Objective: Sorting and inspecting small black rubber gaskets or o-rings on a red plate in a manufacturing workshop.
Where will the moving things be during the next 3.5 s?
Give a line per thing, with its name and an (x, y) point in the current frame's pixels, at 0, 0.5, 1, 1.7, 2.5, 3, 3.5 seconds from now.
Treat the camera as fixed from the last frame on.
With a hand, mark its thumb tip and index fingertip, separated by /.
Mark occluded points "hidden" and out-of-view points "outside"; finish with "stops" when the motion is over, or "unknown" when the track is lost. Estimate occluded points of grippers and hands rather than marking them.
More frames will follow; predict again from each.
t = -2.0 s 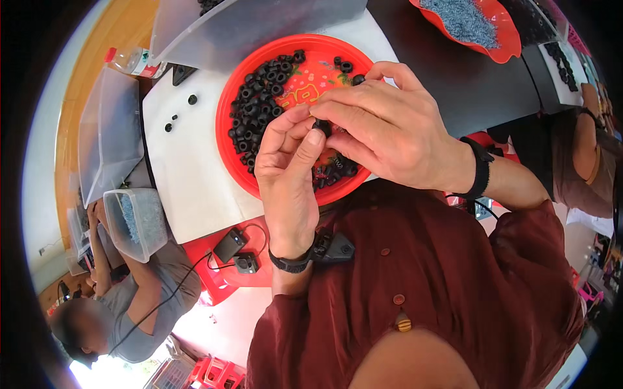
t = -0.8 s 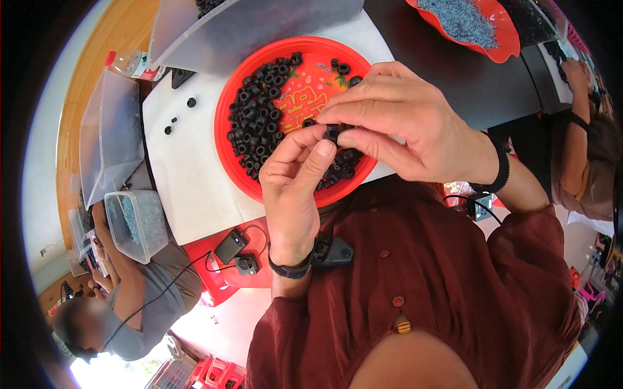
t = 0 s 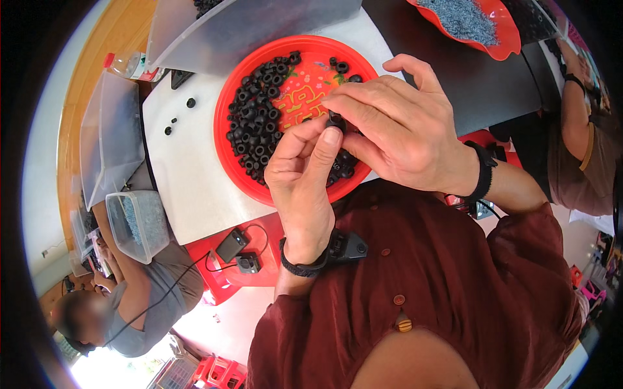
black round plastic housing: (335, 124) (333, 125) (335, 130) (330, 136) (326, 141) stops
left hand: (329, 134)/(328, 114) (318, 130)/(324, 111) (317, 139)/(326, 119) (304, 136)/(316, 119) (301, 140)/(314, 129) (298, 146)/(314, 130) (311, 155)/(312, 129)
right hand: (350, 130)/(336, 99) (342, 130)/(329, 99) (340, 143)/(329, 108) (333, 150)/(315, 113) (330, 153)/(314, 119) (330, 161)/(313, 127) (336, 164)/(317, 126)

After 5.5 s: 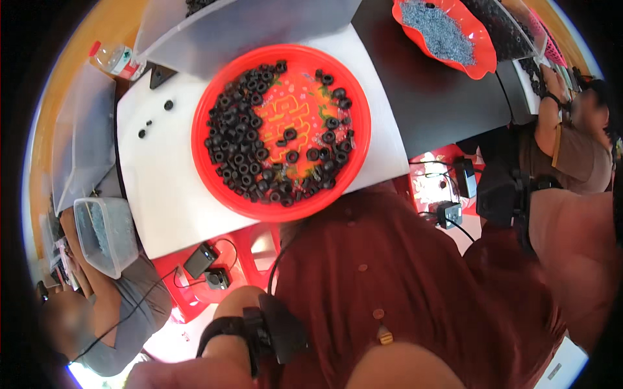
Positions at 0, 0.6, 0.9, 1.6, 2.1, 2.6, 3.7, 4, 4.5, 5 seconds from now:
black round plastic housing: hidden hidden hidden (251, 132) (262, 136) (276, 142) (275, 149) (275, 151) (280, 149) (294, 141)
small black plastic cap: (319, 74) (319, 74) (319, 74) (319, 74) (319, 74) (319, 74) (319, 74) (319, 74) (304, 94) (284, 122)
small metal spring: hidden hidden hidden hidden hidden (314, 112) (284, 140) (277, 147) (282, 146) (295, 139)
right hand: (599, 176)/(595, 143) (413, 80)/(404, 64) (303, 128)/(308, 120) (327, 122)/(329, 115) (340, 120)/(347, 117) (330, 122)/(334, 114) (318, 163)/(296, 135) (340, 55)/(339, 55) (314, 65)/(313, 59) (297, 119)/(288, 114)

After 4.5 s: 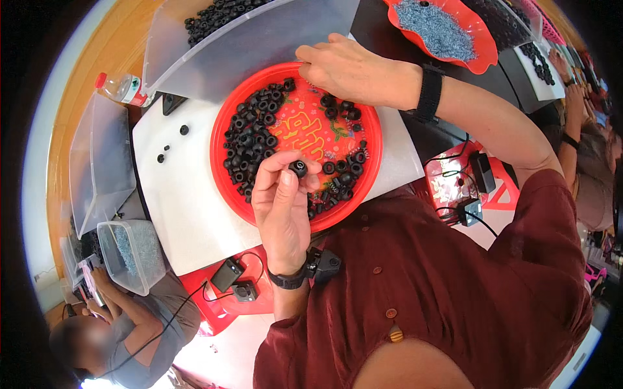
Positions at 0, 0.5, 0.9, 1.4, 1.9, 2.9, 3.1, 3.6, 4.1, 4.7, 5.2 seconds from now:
black round plastic housing: (298, 169) (311, 161) (313, 162) (327, 161) (329, 159) (337, 159) (343, 161) (347, 166) (322, 169) (292, 172) hidden
small black plastic cap: (308, 106) (297, 145) (309, 143) (324, 141) (330, 142) (342, 149) (348, 150) hidden hidden hidden hidden
small metal spring: (300, 166) (312, 159) (319, 159) (328, 159) (330, 156) hidden hidden hidden hidden hidden hidden
left hand: (283, 174)/(292, 154) (290, 159)/(313, 143) (293, 158)/(305, 137) (315, 163)/(316, 142) (319, 165)/(312, 133) (329, 164)/(312, 129) (334, 163)/(319, 128) (335, 166)/(322, 129) (332, 163)/(337, 137) (262, 158)/(282, 163) (118, 385)/(128, 374)
right hand: (322, 82)/(320, 76) (311, 142)/(302, 137) (322, 145)/(306, 140) (335, 139)/(318, 139) (342, 140)/(321, 134) (353, 151)/(330, 145) (359, 149)/(335, 146) (360, 164)/(339, 154) (356, 174)/(341, 154) (457, 103)/(434, 65) (501, 172)/(487, 133)

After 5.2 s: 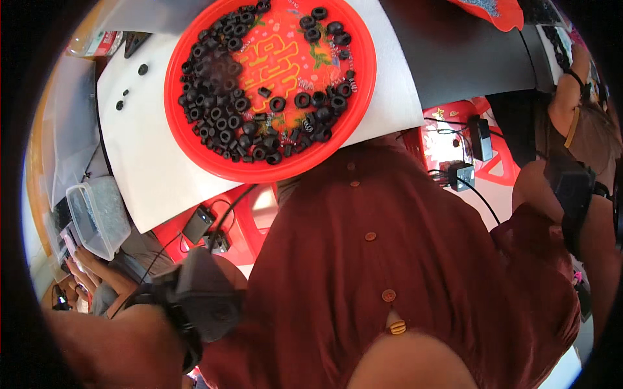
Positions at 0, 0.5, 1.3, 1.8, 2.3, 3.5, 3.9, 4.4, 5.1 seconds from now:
black round plastic housing: hidden hidden hidden hidden hidden (223, 87) (178, 48) outside hidden
small black plastic cap: hidden hidden hidden hidden hidden (203, 51) (157, 5) hidden hidden
right hand: (528, 147)/(516, 94) (538, 94)/(512, 31) unknown

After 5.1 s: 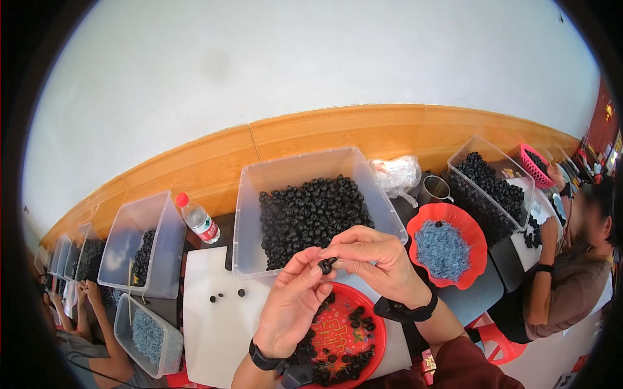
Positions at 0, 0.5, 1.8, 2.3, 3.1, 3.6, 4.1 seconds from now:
left hand: (314, 268)/(318, 251) (314, 266)/(316, 249) (313, 266)/(317, 254) (321, 268)/(330, 261) (322, 270)/(333, 260) (318, 268)/(330, 256) (320, 269)/(328, 256)
right hand: (344, 261)/(326, 251) (344, 260)/(328, 251) (326, 282)/(314, 257) (324, 277)/(325, 253) (330, 270)/(335, 249) stops

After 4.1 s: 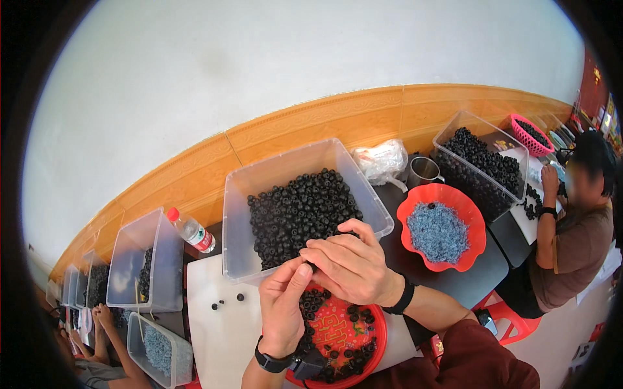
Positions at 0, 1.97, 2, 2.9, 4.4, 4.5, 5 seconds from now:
black round plastic housing: (311, 266) (317, 289) (317, 291) (330, 365) hidden hidden hidden
black ring-shaped cap: hidden hidden hidden (326, 293) (326, 293) (328, 292) (329, 338)
left hand: (305, 268)/(312, 253) (307, 286)/(316, 272) (306, 289)/(316, 276) (341, 363)/(336, 348) (301, 360)/(301, 354) (303, 361)/(302, 355) (311, 363)/(306, 351)
right hand: (313, 271)/(310, 249) (317, 296)/(311, 272) (317, 298)/(309, 275) (331, 354)/(364, 363) (334, 294)/(333, 289) (338, 296)/(332, 288) (332, 341)/(329, 334)

